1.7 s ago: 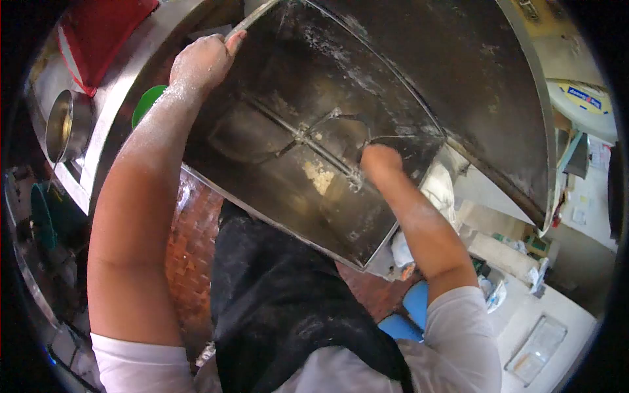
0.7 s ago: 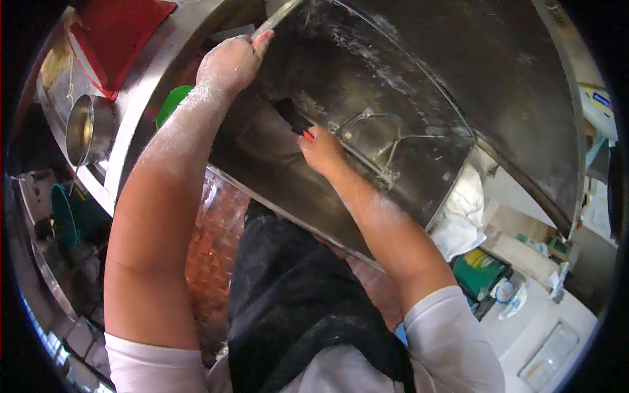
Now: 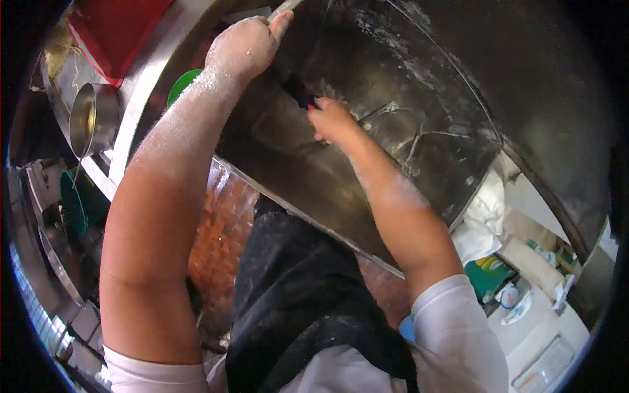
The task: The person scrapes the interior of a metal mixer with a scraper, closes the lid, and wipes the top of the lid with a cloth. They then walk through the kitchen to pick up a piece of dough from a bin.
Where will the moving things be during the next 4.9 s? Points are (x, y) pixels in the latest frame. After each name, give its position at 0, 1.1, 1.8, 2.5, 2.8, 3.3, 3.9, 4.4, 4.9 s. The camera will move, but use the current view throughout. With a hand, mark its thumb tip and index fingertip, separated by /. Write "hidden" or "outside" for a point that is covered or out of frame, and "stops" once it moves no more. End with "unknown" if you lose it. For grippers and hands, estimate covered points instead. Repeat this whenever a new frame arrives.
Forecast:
metal scraper with red and black handle: (305, 97) (427, 107) (445, 153) (503, 226) (505, 222) (511, 224) (413, 192) (414, 191) (384, 179)
left hand: (288, 14)/(266, 29) (289, 12)/(265, 27) (290, 10)/(270, 29) (293, 12)/(269, 26) (293, 11)/(268, 27) (294, 11)/(272, 25) (292, 12)/(278, 15) stops
right hand: (313, 113)/(314, 106) (410, 124)/(430, 99) (451, 183)/(455, 169) (487, 244)/(503, 236) (485, 239)/(504, 230) (490, 247)/(509, 235) (400, 208)/(411, 199) (399, 206)/(410, 194) (386, 200)/(392, 183)

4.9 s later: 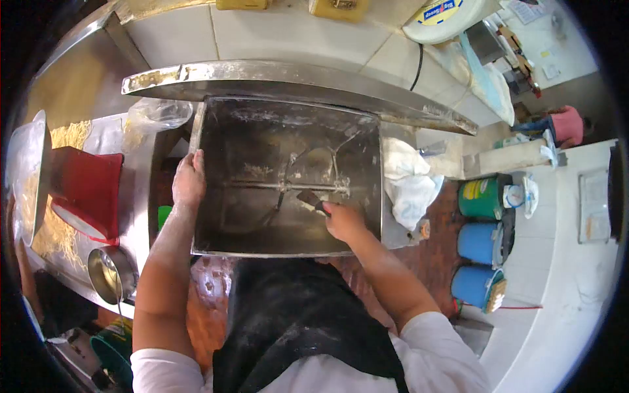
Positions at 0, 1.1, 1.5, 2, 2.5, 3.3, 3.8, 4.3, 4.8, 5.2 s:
metal scraper with red and black handle: (316, 204) (417, 174) stops
metal mixer shaft with blades: (283, 187) (283, 187) (281, 204) (282, 204) (283, 198) (284, 189) (296, 208) (288, 211) (278, 189) (279, 193)
left hand: (198, 150)/(193, 153) (305, 159)/(297, 146) (315, 135)/(307, 128) (312, 132)/(303, 126) (320, 148)/(312, 143) (306, 198)/(299, 189) (295, 211)/(291, 208) (279, 201)/(279, 203) (282, 205)/(280, 207) (286, 204)/(279, 205)
right hand: (329, 216)/(326, 203) (376, 154)/(370, 149) (325, 135)/(319, 138) (325, 135)/(320, 139) (325, 141)/(321, 146) (321, 160)/(322, 171) (349, 144)/(342, 149) (353, 154)/(346, 159) (344, 150)/(340, 157) (343, 154)/(339, 158)

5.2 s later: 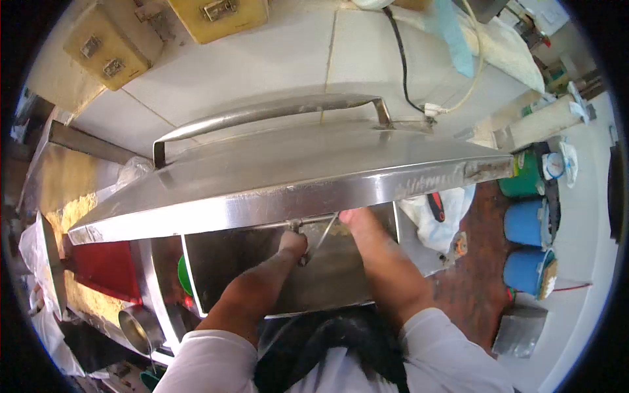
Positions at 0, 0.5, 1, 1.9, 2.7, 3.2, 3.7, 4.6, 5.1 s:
metal scraper with red and black handle: (434, 203) (434, 203) (434, 203) (434, 203) (434, 203) (434, 203) (421, 173) (284, 243) (286, 238)
stainless steel mixer lid with handle: (285, 172) (285, 172) (285, 172) (285, 172) (285, 172) (274, 95) (279, 96) (265, 101) (267, 107)
metal mixer shaft with blades: (296, 225) (314, 260) (308, 248) (295, 220) stops
left hand: (303, 237)/(297, 238) (307, 242)/(301, 235) (305, 234)/(299, 226) (303, 280)/(296, 268) (192, 311)/(93, 267) (118, 118)/(105, 83) (120, 72)/(122, 71) (98, 92)/(127, 86) (108, 84)/(124, 86)
right hand: (350, 175)/(345, 181) (358, 190)/(346, 190) (362, 197)/(349, 195) (345, 209)/(350, 210) (351, 290)/(359, 286) (375, 274)/(378, 271) (424, 197)/(437, 179) (303, 254)/(300, 240) (304, 253)/(302, 237)

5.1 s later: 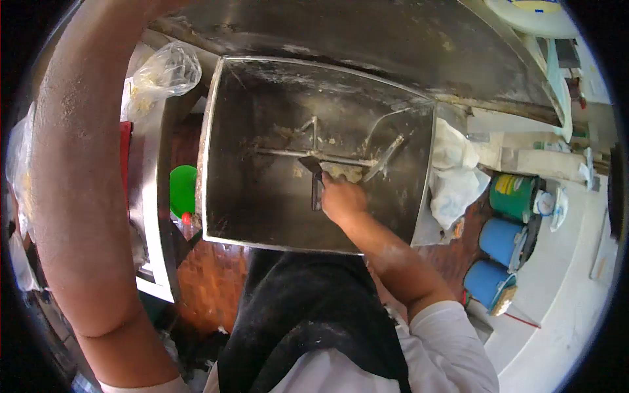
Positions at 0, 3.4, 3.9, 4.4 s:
metal scraper with red and black handle: (316, 169) (306, 164) (310, 166) (300, 157)
right hand: (327, 189)/(328, 173) (319, 175)/(319, 167) (316, 181)/(315, 168) unknown

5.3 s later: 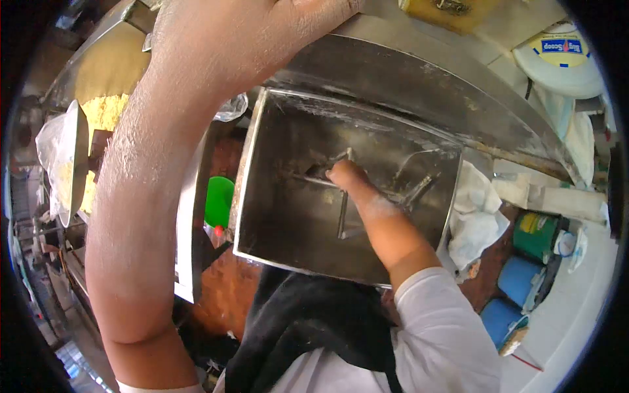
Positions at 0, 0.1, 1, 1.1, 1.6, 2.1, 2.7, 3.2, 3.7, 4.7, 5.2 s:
metal scraper with red and black handle: (319, 172) (341, 163) (302, 172) (303, 174) (309, 191) (300, 202) (340, 183) (304, 172) (299, 169) (299, 166) (290, 169)
stainless steel mixer lid with handle: (398, 84) (392, 81) (410, 82) (414, 83) (413, 82) (415, 83) (401, 81) (411, 73) (410, 74) (422, 73) (424, 72)
left hand: outside outside/(320, 2) outside outside outside outside outside outside outside outside outside
right hand: (333, 168)/(342, 173) (337, 170)/(343, 173) (309, 182)/(314, 184) (313, 184)/(318, 184) (319, 200)/(323, 195) (308, 205)/(312, 205) (345, 188)/(348, 188) (308, 176)/(312, 183) (307, 167)/(309, 168) (313, 166)/(309, 164) (307, 166)/(305, 166)

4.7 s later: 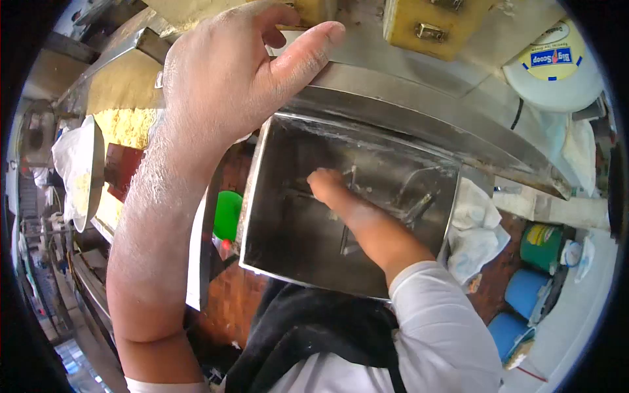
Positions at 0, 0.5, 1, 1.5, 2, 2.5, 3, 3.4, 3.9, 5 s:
metal scraper with red and black handle: (304, 184) (295, 187) hidden hidden hidden (344, 180) hidden hidden hidden hidden
stainless steel mixer lid with handle: (398, 108) (401, 107) (409, 112) (401, 103) (397, 103) (386, 108) (347, 120) (325, 123) (330, 126) (330, 113)
left hand: (341, 34)/(296, 25) (341, 32)/(298, 21) (331, 36)/(289, 27) (340, 31)/(297, 18) (332, 37)/(290, 26) (383, 49)/(311, 31) (314, 29)/(252, 40) (304, 32)/(250, 45) (305, 35)/(257, 43) (309, 22)/(251, 38)
right hand: (317, 184)/(313, 182) (311, 184)/(310, 184) (300, 181)/(301, 180) (304, 172)/(305, 173) (306, 175)/(307, 175) (352, 188)/(347, 184) (359, 183)/(363, 185) (344, 181)/(346, 183) (348, 177)/(351, 176) (364, 194)/(363, 192)

